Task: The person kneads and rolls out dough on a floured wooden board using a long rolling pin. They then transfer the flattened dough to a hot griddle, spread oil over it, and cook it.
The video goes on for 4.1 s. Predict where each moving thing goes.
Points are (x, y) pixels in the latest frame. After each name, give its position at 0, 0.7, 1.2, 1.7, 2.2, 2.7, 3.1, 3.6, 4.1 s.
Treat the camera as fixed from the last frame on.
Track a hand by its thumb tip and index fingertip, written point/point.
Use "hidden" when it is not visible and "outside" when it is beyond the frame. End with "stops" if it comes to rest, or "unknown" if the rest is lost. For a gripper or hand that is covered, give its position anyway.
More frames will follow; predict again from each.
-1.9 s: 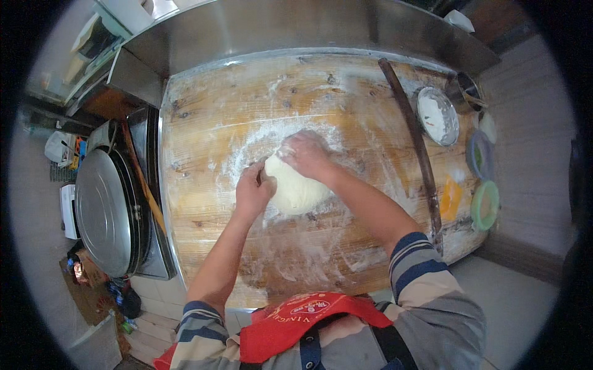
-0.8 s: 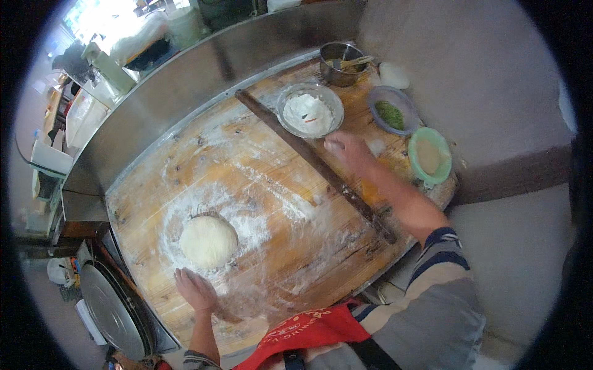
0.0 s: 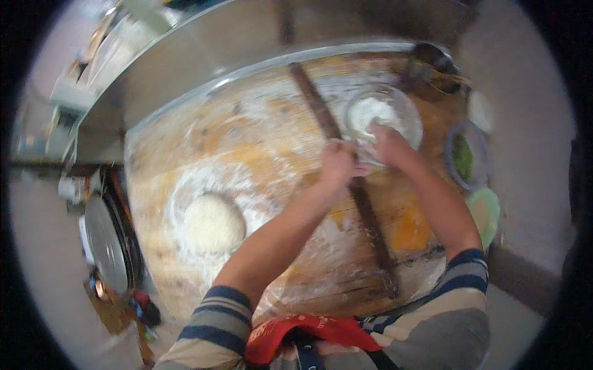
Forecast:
white dough: (214, 224) (214, 224) (213, 223) (215, 224) (218, 223) (227, 217) (226, 216) (227, 214) (228, 211)
left hand: (352, 142)/(356, 147) (171, 226)/(172, 226) (181, 221)/(177, 225) (181, 223)/(177, 225) (222, 231)/(204, 204) (233, 227)/(218, 190) (229, 220)/(218, 185) (251, 249)/(257, 230) (221, 232)/(200, 198)
right hand: (368, 143)/(369, 129) (309, 147)/(304, 151) (228, 221)/(219, 199) (214, 215)/(208, 193) (224, 242)/(220, 219) (238, 234)/(236, 218) (225, 226)/(225, 188) (223, 233)/(225, 199) (221, 240)/(212, 212)

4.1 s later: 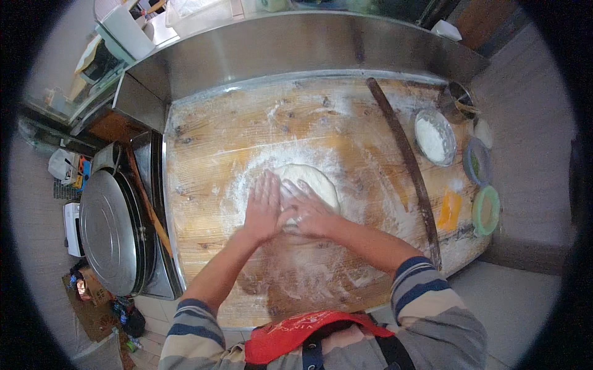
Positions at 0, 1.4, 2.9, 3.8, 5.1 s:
white dough: (300, 198) (295, 205) (295, 203) (295, 199) (292, 210)
long dark wooden rolling pin: (414, 171) (414, 171) (277, 188) (278, 178) (303, 240)
left hand: (295, 217)/(275, 181) (289, 243)/(282, 228) (256, 205)/(235, 188) (257, 193)/(235, 177) (277, 253)/(253, 243)
right hand: (287, 229)/(281, 199) (395, 214)/(409, 192) (336, 193)/(337, 174) (332, 181)/(333, 162) (341, 236)/(342, 221)

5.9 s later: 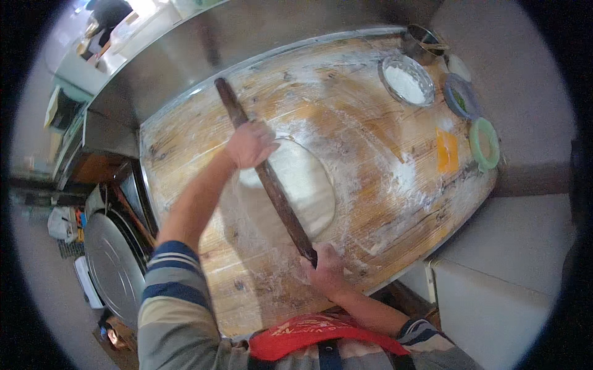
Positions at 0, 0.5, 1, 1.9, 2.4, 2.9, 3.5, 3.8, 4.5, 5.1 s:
white dough: (285, 190) (288, 191) (291, 188) (289, 187) (287, 189) (290, 185) (295, 182) (302, 180) (304, 176) (291, 182)
long dark wooden rolling pin: (267, 174) (279, 162) (300, 155) (268, 176) (242, 187) (249, 185) (328, 165) (319, 170) (328, 161) (273, 184)
left hand: (274, 148)/(272, 141) (282, 138)/(287, 129) (299, 130)/(300, 124) (268, 151)/(269, 143) (245, 164)/(248, 156) (265, 212)/(257, 183) (367, 157)/(362, 124) (336, 179)/(332, 143) (347, 164)/(341, 134) (321, 183)/(316, 152)
right hand: (302, 261)/(313, 245) (315, 253)/(326, 243) (332, 238)/(344, 228) (298, 258)/(309, 247) (287, 265)/(296, 253) (287, 260)/(295, 245) (405, 197)/(414, 174) (398, 200)/(410, 178) (400, 200)/(411, 176) (404, 193)/(413, 170)

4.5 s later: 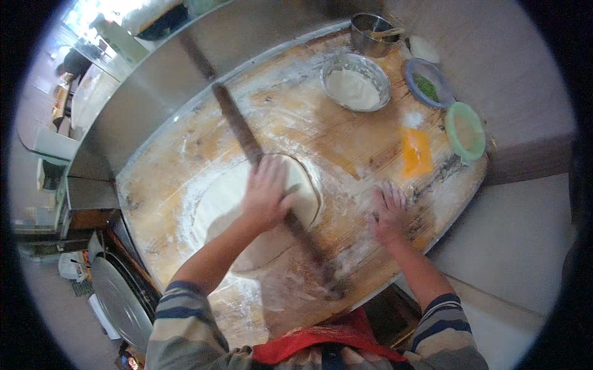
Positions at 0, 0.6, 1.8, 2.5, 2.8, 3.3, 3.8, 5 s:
white dough: (255, 211) (243, 218) (237, 212) (243, 214) (231, 205) (234, 200) (237, 203) (243, 220)
long dark wooden rolling pin: (274, 192) (225, 224) (251, 243) (226, 209) (208, 186) (200, 156) (224, 199) (292, 282)
left hand: (295, 192)/(285, 162) (269, 217)/(259, 187) (224, 243)/(234, 239) (203, 223)/(179, 209) (193, 192)/(170, 177) (181, 149)/(162, 140) (186, 198)/(164, 186) (278, 309)/(256, 294)
right hand: (368, 215)/(377, 188) (374, 206)/(379, 181) (312, 236)/(293, 221) (255, 190)/(244, 156) (233, 171)/(229, 139) (210, 141)/(209, 111) (247, 168)/(241, 133) (335, 279)/(320, 260)

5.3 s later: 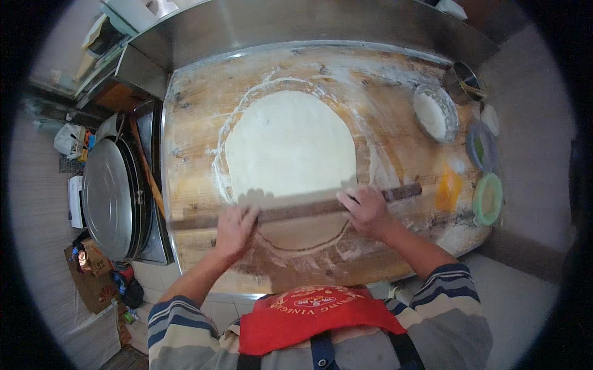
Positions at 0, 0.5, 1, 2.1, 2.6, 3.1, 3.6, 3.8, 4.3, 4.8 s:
white dough: (291, 166) (292, 167) (291, 175) (299, 226) (294, 220) (388, 84) (398, 101) (407, 104) (406, 99) (414, 119)
long dark wooden rolling pin: (298, 210) (283, 120) (287, 143) (297, 225) (282, 214) (385, 71) (396, 89) (405, 92) (404, 85) (413, 109)
left hand: (255, 232)/(253, 208) (277, 116)/(268, 94) (289, 160)/(282, 136) (260, 256)/(255, 230) (202, 211)/(187, 193) (376, 181)/(375, 148) (366, 109)/(353, 81) (375, 166)/(374, 137) (387, 177)/(378, 149) (303, 263)/(280, 235)
right hand: (346, 219)/(341, 197) (296, 119)/(297, 92) (300, 155)/(297, 133) (344, 258)/(335, 234) (373, 249)/(378, 237) (387, 185)/(399, 181) stops

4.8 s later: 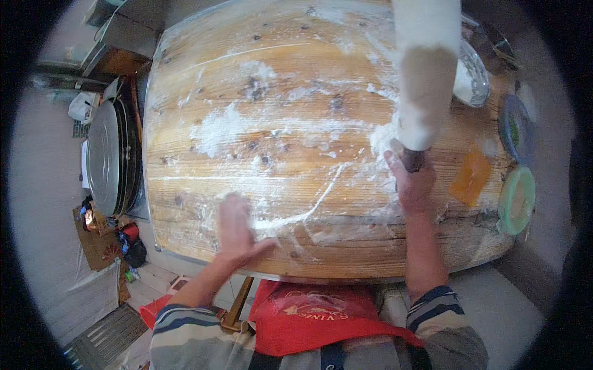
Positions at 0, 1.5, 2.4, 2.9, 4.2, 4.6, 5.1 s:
white dough: (427, 69) (179, 130) (269, 126) stops
long dark wooden rolling pin: (427, 60) (179, 133) (385, 108) (383, 100) stops
left hand: (271, 238)/(244, 200) (140, 43)/(168, 47) (185, 164)/(172, 148) (182, 172)/(167, 161) (180, 151)/(163, 145) stops
right hand: (387, 155)/(398, 148) (195, 228)/(202, 231) (381, 230)/(399, 226) (437, 81)/(435, 67) (192, 132)/(194, 131) (359, 101)/(356, 96) (395, 80)/(403, 59)

